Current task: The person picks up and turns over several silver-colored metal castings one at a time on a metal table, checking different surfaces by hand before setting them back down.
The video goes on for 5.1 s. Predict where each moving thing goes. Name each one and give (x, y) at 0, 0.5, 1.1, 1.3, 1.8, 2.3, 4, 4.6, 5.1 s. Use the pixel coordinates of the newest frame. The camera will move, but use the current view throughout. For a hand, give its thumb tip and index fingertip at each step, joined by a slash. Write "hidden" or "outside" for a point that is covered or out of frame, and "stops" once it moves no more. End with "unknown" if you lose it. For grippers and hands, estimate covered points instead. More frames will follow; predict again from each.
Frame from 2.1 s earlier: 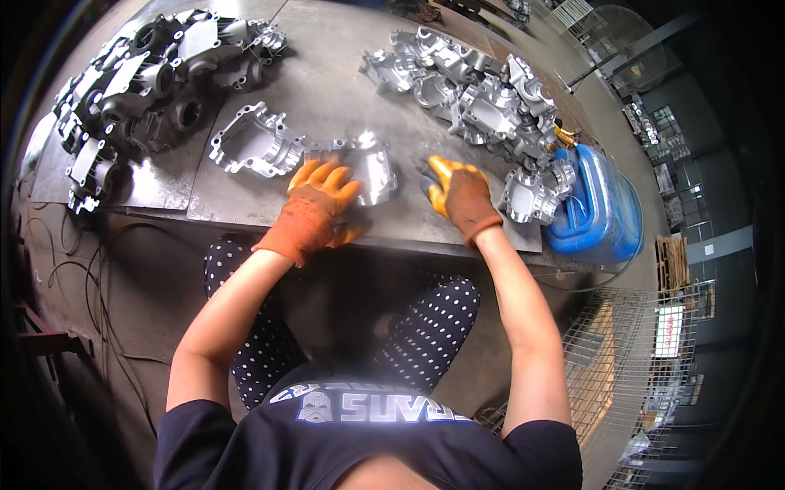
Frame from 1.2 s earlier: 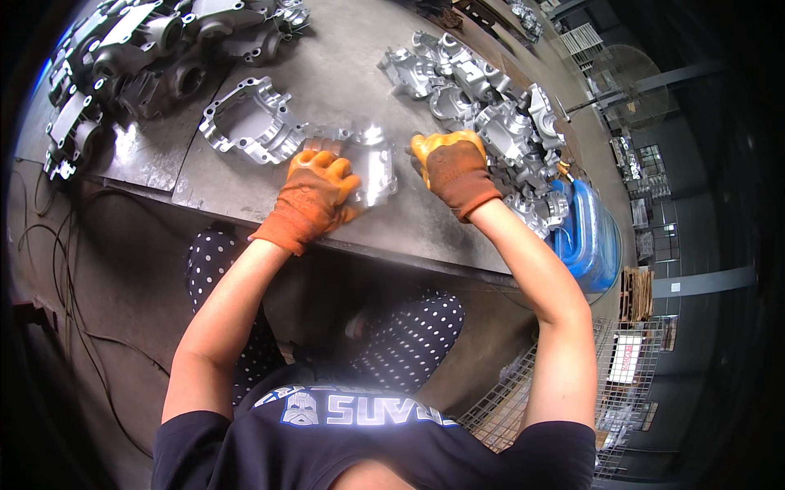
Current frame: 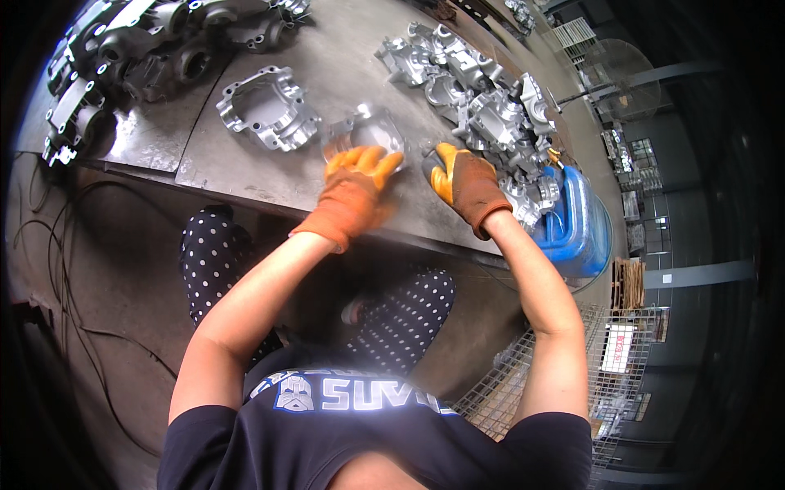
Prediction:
silver metal housing casting: (364, 140) (371, 146) (373, 145) (374, 143) (372, 145) (374, 145) (354, 166) (355, 163) (386, 150)
silver metal housing casting: (269, 108) (269, 108) (269, 108) (269, 108) (269, 108) (269, 108) (269, 108) (269, 108) (319, 143)
dark gray handheld deburring tool: (430, 160) (419, 152) (427, 150) (429, 152) (427, 151) (422, 153) (388, 210) (394, 215) (438, 223)
left hand: (391, 198)/(399, 157) (385, 198)/(376, 160) (384, 200)/(376, 163) (383, 202)/(376, 163) (385, 200)/(375, 162) (386, 200)/(374, 165) (329, 210)/(347, 182) (335, 207)/(350, 174) (350, 172)/(383, 136)
right hand: (434, 167)/(440, 158) (428, 169)/(426, 158) (433, 169)/(435, 158) (433, 170)/(433, 161) (427, 176)/(433, 166) (427, 175)/(429, 164) (397, 221)/(396, 210) (396, 220)/(378, 207) (442, 202)/(423, 205)

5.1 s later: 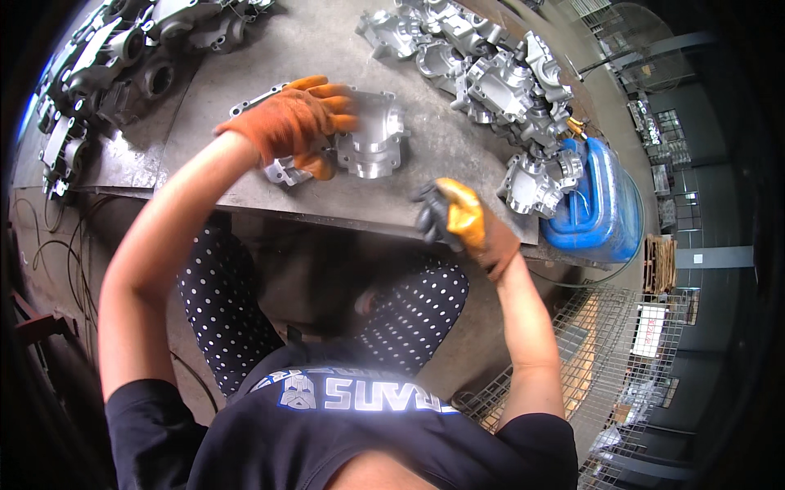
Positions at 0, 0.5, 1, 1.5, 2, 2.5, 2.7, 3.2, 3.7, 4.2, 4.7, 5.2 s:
silver metal housing casting: (368, 134) (346, 111) (339, 108) (340, 108) (338, 106) (336, 99) (335, 99) (337, 104) (345, 99) stops
silver metal housing casting: (282, 137) (316, 196) (316, 196) (316, 196) (316, 196) (316, 196) (316, 196) (316, 196) (295, 145) (289, 141) stops
dark gray handheld deburring tool: (432, 213) (408, 130) (386, 151) (388, 150) (390, 137) (385, 140) (376, 145) (375, 156) (391, 167) (352, 169) hidden hidden
left hand: (331, 163)/(363, 118) (348, 164)/(347, 121) (364, 164)/(349, 131) (364, 164)/(352, 132) (369, 160)/(355, 139) (341, 161)/(345, 125) (322, 159)/(342, 120) (303, 154)/(337, 120) (328, 130)/(328, 83) (298, 188)/(291, 164) (307, 184)/(295, 164) (300, 189)/(292, 161)
right hand: (433, 188)/(414, 193) (404, 139)/(415, 126) (398, 138)/(412, 133) (404, 141)/(413, 130) (404, 144)/(406, 141) (398, 149)/(399, 148) (395, 155)/(392, 152) (382, 168)/(379, 157) (383, 157)/(378, 157) (357, 177)/(370, 167) (360, 183)/(374, 165) (366, 193)/(371, 188)

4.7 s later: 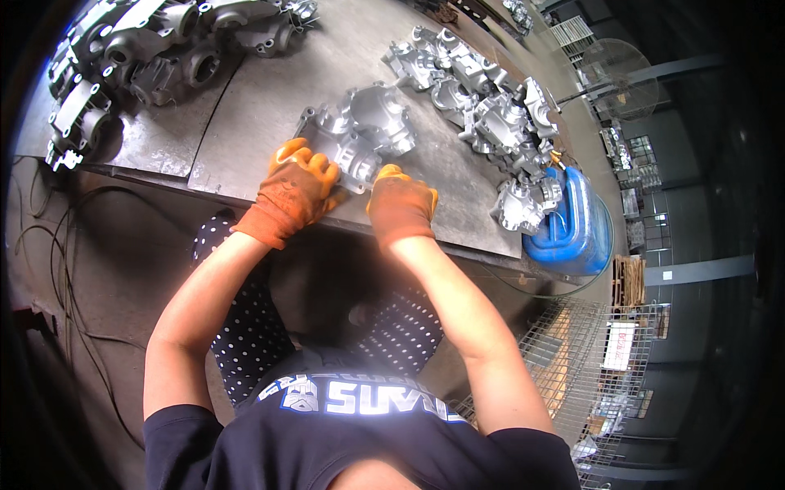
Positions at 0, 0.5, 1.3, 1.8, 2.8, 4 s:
silver metal housing casting: (380, 119) (380, 119) (380, 119) (380, 119) (384, 170) (377, 167)
silver metal housing casting: (336, 149) (334, 146) (329, 150) (341, 150) (326, 118) (326, 118)
dark gray handheld deburring tool: hidden hidden (360, 206) (358, 225) (418, 199) hidden
left hand: (340, 193)/(331, 173) (333, 196)/(327, 170) (294, 187)/(309, 160) (330, 139)/(355, 115) (387, 203)/(381, 168) (369, 213)/(367, 196)
right hand: (383, 196)/(395, 181) (387, 205)/(389, 201) (369, 214)/(366, 203) (352, 226)/(357, 210) (425, 203)/(433, 197) (423, 210)/(422, 205)

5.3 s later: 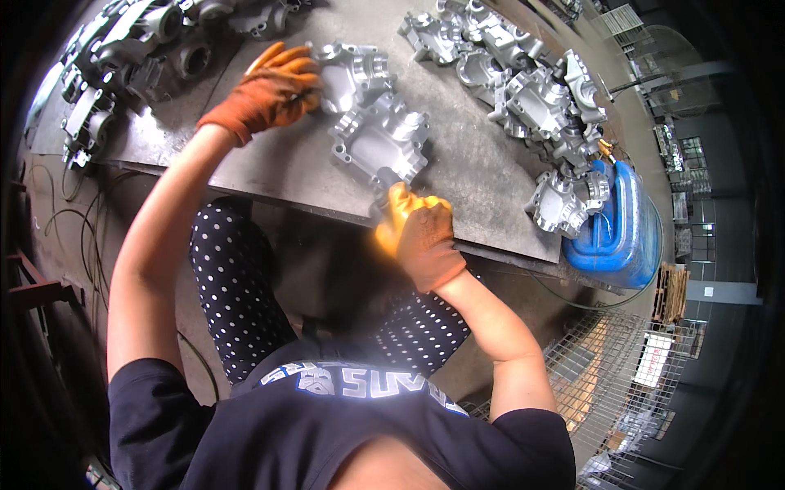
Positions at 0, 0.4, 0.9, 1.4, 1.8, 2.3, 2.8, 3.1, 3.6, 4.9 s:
silver metal housing casting: (383, 138) (383, 138) (437, 134) (442, 132) (448, 125) stops
silver metal housing casting: (347, 77) (366, 135) (376, 177) (376, 177) (360, 155) (351, 160) (350, 159) (350, 155) (351, 150) (371, 192)
dark gray handheld deburring tool: (385, 196) (484, 142) (483, 133) (482, 167) (470, 166) hidden hidden hidden hidden (510, 191)
left hand: (309, 96)/(319, 85) (395, 191)/(390, 158) (416, 164)/(427, 145) (416, 159)/(412, 127) (329, 201)/(340, 178) (376, 213)/(358, 189) (377, 212)/(357, 194) (378, 211)/(354, 197) (348, 210)/(345, 187) (374, 121)/(422, 102)
right hand: (383, 212)/(398, 188) (483, 157)/(492, 144) (494, 149)/(492, 148) (466, 178)/(481, 157) (457, 177)/(475, 158) (424, 190)/(433, 189) (426, 193)/(435, 189) (424, 194)/(437, 186) (416, 219)/(422, 212) (499, 179)/(505, 170)

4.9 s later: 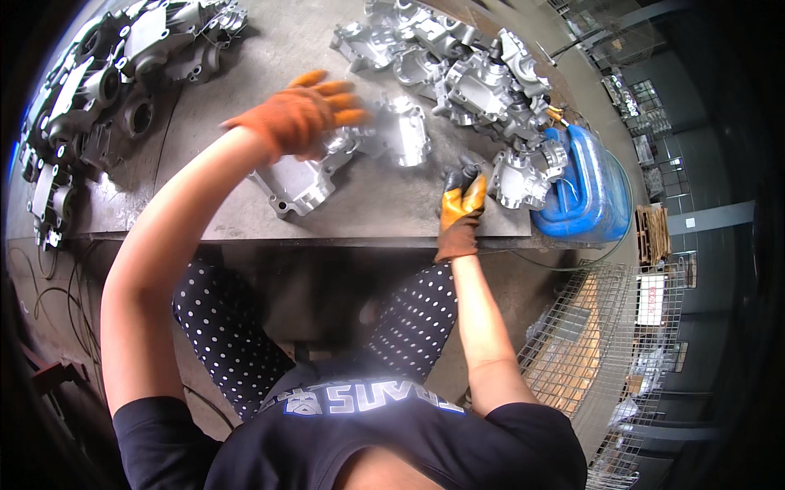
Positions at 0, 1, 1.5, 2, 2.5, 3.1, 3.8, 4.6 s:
silver metal housing casting: (395, 131) (311, 116) (312, 117) (309, 116) (317, 115) (327, 112) (313, 107) (338, 98)
silver metal housing casting: (300, 175) (300, 175) (300, 175) (300, 175) (300, 175) (300, 175) (300, 175) (334, 117)
dark gray handheld deburring tool: (462, 179) (372, 106) (369, 100) (364, 109) (369, 123) (376, 140) (395, 215) (397, 114)
left hand: (316, 144)/(358, 115) (330, 156)/(315, 133) (324, 153)/(319, 136) (331, 159)/(319, 137) (318, 169)/(319, 133) (303, 171)/(329, 131) (274, 225)/(278, 152) (335, 74)/(300, 70)
right hand: (450, 170)/(454, 160) (380, 128)/(380, 113) (378, 119)/(376, 106) (375, 125)/(375, 107) (381, 126)/(384, 125) (393, 147)/(387, 148) (391, 217)/(382, 205) (395, 89)/(388, 95)

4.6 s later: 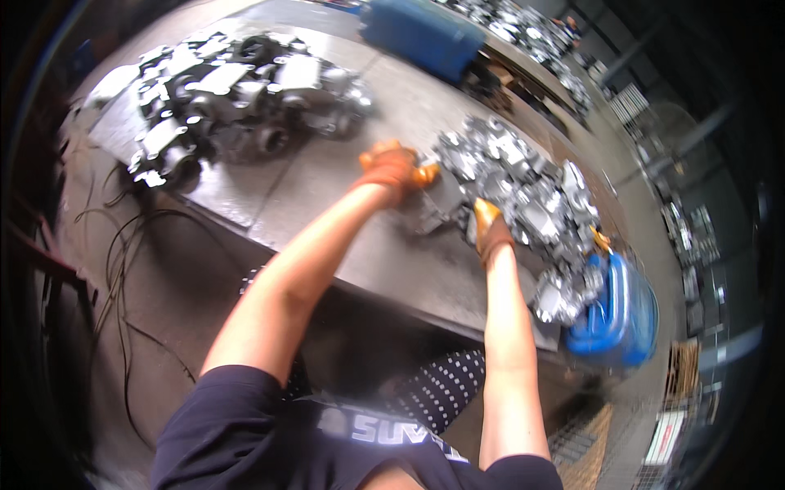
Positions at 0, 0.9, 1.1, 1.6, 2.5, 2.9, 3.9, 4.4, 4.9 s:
silver metal housing casting: (432, 194) (321, 74) (296, 53) (345, 72) hidden hidden hidden hidden hidden
silver metal housing casting: (423, 208) (312, 92) (288, 68) (346, 86) hidden hidden hidden hidden hidden
dark gray handheld deburring tool: (473, 220) (361, 87) (318, 76) (483, 272) (473, 258) (478, 259) (441, 222) (435, 230) (436, 231)
silver metal housing casting: (459, 156) (459, 156) (459, 156) (459, 156) (391, 216) (348, 207) (354, 196) stops
silver metal housing casting: hidden hidden hidden (502, 145) (502, 145) (502, 145) (398, 241) (391, 241) (390, 239)
left hand: (437, 174)/(410, 161) (315, 53)/(289, 52) (273, 44)/(263, 26) (379, 86)/(382, 53) (364, 245)/(364, 232) (394, 192)/(392, 167) (426, 279)/(415, 260) (408, 283)/(400, 273) (405, 282)/(397, 275)
right hand: (477, 199)/(470, 203) (360, 69)/(349, 86) (309, 65)/(315, 71) (469, 274)/(484, 263) (468, 269)/(480, 256) (472, 267)/(485, 261) (453, 231)/(453, 231) (443, 239)/(442, 232) (444, 244)/(443, 229)

